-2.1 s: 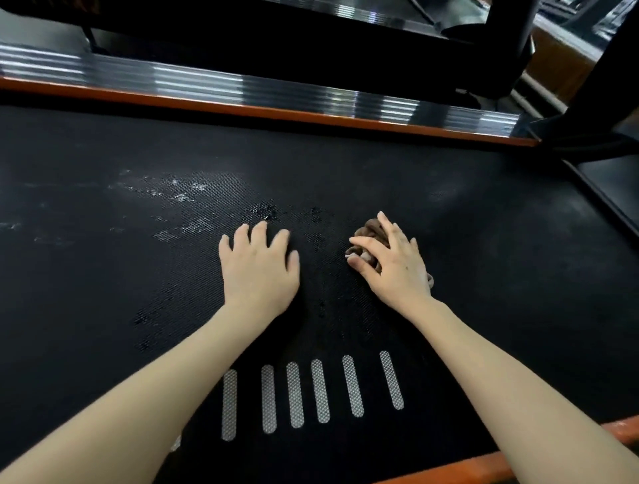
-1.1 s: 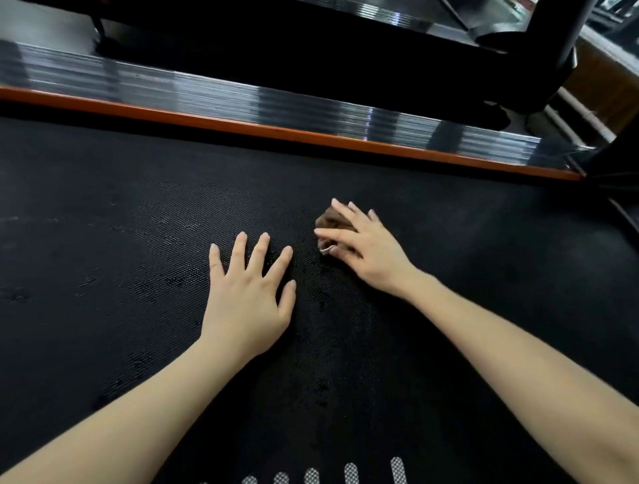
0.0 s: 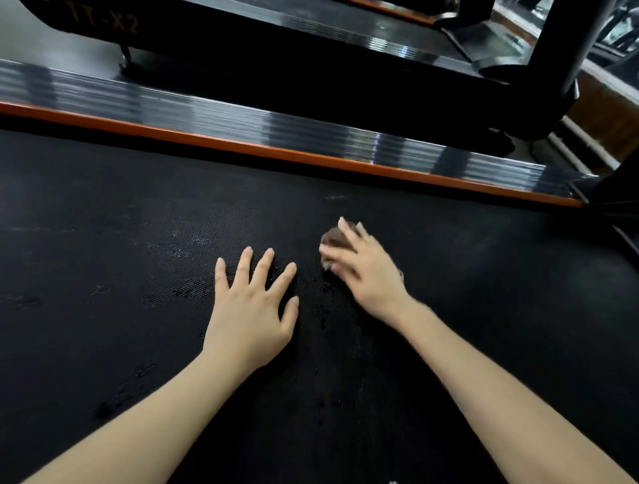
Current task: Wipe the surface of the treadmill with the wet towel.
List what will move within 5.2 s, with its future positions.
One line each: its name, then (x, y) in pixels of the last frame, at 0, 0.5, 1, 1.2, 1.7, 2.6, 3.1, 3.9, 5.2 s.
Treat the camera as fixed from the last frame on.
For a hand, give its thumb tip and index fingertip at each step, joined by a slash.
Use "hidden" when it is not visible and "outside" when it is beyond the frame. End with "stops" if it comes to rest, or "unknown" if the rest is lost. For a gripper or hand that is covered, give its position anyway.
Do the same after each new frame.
brown towel with gray trim: (341, 245) (318, 228) (314, 327) (300, 371) (298, 434) outside outside (278, 224) (284, 168)
left hand: (294, 299)/(286, 273) (268, 285)/(278, 265) (218, 362)/(216, 315) (219, 352)/(218, 308) (218, 350)/(217, 306) (219, 350)/(217, 305) (211, 350)/(218, 308) (207, 281)/(209, 247) (205, 285)/(209, 249)
right hand: (332, 263)/(322, 247) (305, 236)/(296, 222) (306, 343)/(291, 321) (286, 402)/(272, 373) (280, 483)/(268, 437) outside outside (263, 234)/(263, 208) (262, 178)/(267, 159)

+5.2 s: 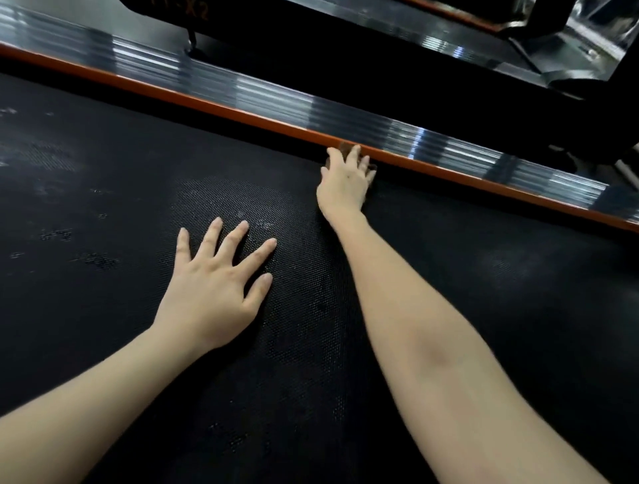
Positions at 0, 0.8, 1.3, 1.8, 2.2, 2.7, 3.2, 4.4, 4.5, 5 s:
brown towel with gray trim: (349, 162) (317, 426) outside outside outside outside outside (201, 301) (163, 423) (230, 294)
left hand: (270, 272)/(272, 235) (247, 264)/(257, 239) (142, 409)/(166, 332) (147, 387)/(169, 330) (149, 386)/(169, 329) (146, 384)/(167, 330) (103, 372)/(128, 322) (116, 314)/(130, 264) stops
right hand: (326, 169)/(332, 150) (326, 473)/(290, 432) outside outside outside outside outside (183, 332)/(183, 304) (159, 462)/(142, 439) (225, 319)/(226, 304)

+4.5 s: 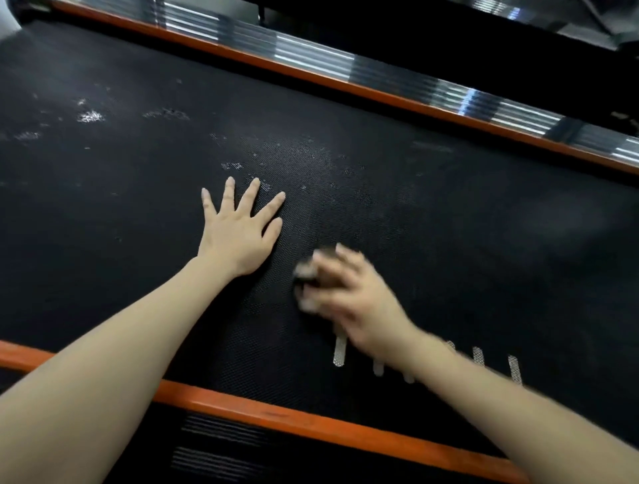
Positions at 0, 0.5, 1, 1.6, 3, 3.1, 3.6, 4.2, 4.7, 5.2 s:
brown towel with gray trim: (319, 281) (346, 214) (339, 190) (378, 132) (315, 249) (316, 259) (318, 262) (306, 312) (292, 225) (220, 308)
left hand: (280, 218)/(282, 188) (279, 218)/(281, 189) (302, 173)/(299, 149) (302, 172)/(299, 147) (271, 148)/(266, 128) (273, 151)/(268, 130) (229, 211)/(223, 186) (223, 224)/(217, 194) (224, 226)/(217, 193) (219, 223)/(218, 192)
right hand: (321, 301)/(307, 290) (346, 228)/(340, 222) (330, 198)/(327, 187) (377, 146)/(372, 143) (294, 264)/(295, 204) (295, 276)/(297, 215) (307, 232)/(304, 224) (296, 287)/(299, 242) (251, 254)/(257, 233) (217, 358)/(194, 340)

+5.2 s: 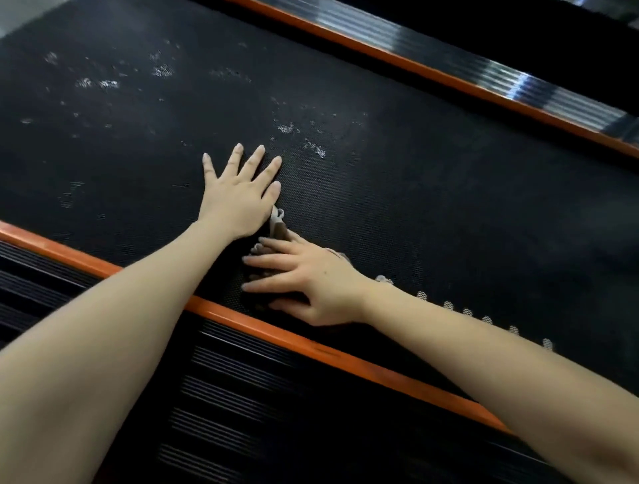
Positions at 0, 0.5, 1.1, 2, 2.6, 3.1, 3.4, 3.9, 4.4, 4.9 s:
brown towel with gray trim: (278, 257) (331, 252) (345, 123) (387, 84) (386, 249) (391, 251) (391, 253) (353, 244) (355, 205) (307, 164)
left hand: (278, 182)/(278, 154) (285, 154)/(285, 134) (307, 133)/(306, 110) (307, 134)/(305, 109) (307, 136)/(302, 115) (347, 151)/(343, 142) (286, 187)/(283, 176) (262, 174)/(274, 148) (247, 175)/(263, 151) (231, 158)/(242, 135)
right hand: (272, 301)/(252, 283) (309, 253)/(299, 245) (324, 123)/(320, 99) (368, 82)/(363, 78) (390, 278)/(372, 264) (391, 279)/(373, 264) (391, 282)/(370, 263) (345, 271)/(332, 255) (347, 220)/(341, 204) (307, 179)/(301, 166)

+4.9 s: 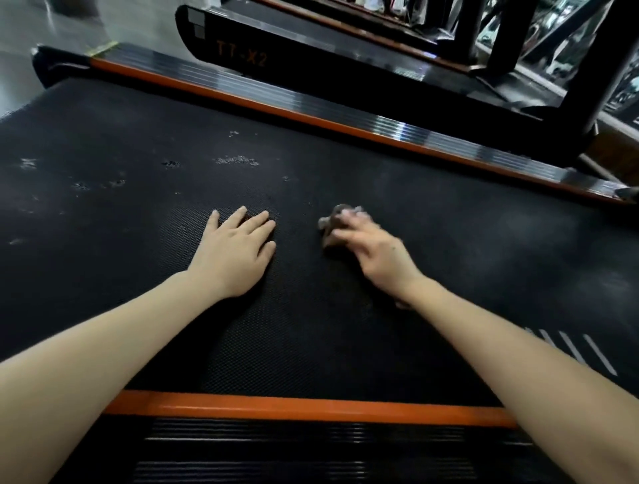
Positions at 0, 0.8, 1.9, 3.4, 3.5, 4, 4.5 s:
brown towel with gray trim: (344, 230) (341, 189) (331, 145) (285, 268) (295, 205) (388, 339) (267, 315)
left hand: (275, 237)/(273, 213) (267, 206)/(260, 201) (283, 199)/(268, 190) (225, 250)/(212, 223) (225, 250)/(213, 224) (217, 251)/(211, 223) (205, 250)/(210, 225)
right hand: (350, 243)/(337, 233) (342, 202)/(332, 194) (319, 143)/(309, 140) (309, 284)/(284, 289) (305, 219)/(285, 221) (426, 371)/(395, 375) (297, 346)/(269, 344)

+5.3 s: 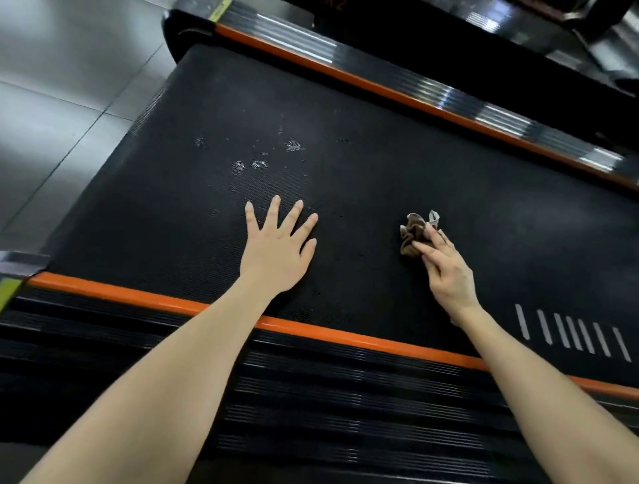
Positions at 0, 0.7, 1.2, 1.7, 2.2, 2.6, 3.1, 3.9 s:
brown towel with gray trim: (419, 236) (413, 232) (361, 151) (317, 139) (329, 105) (380, 111) (384, 110) (375, 170)
left hand: (316, 237)/(316, 208) (279, 203)/(269, 182) (277, 207)/(268, 192) (284, 185)/(274, 170) (278, 144)/(268, 124) (278, 142)/(267, 125) (278, 143)/(267, 125) (270, 152)/(261, 131)
right hand: (423, 257)/(412, 241) (406, 254)/(394, 240) (360, 162)/(351, 156) (312, 157)/(305, 152) (316, 110)/(313, 105) (376, 115)/(371, 111) (384, 116)/(377, 113) (375, 183)/(367, 174)

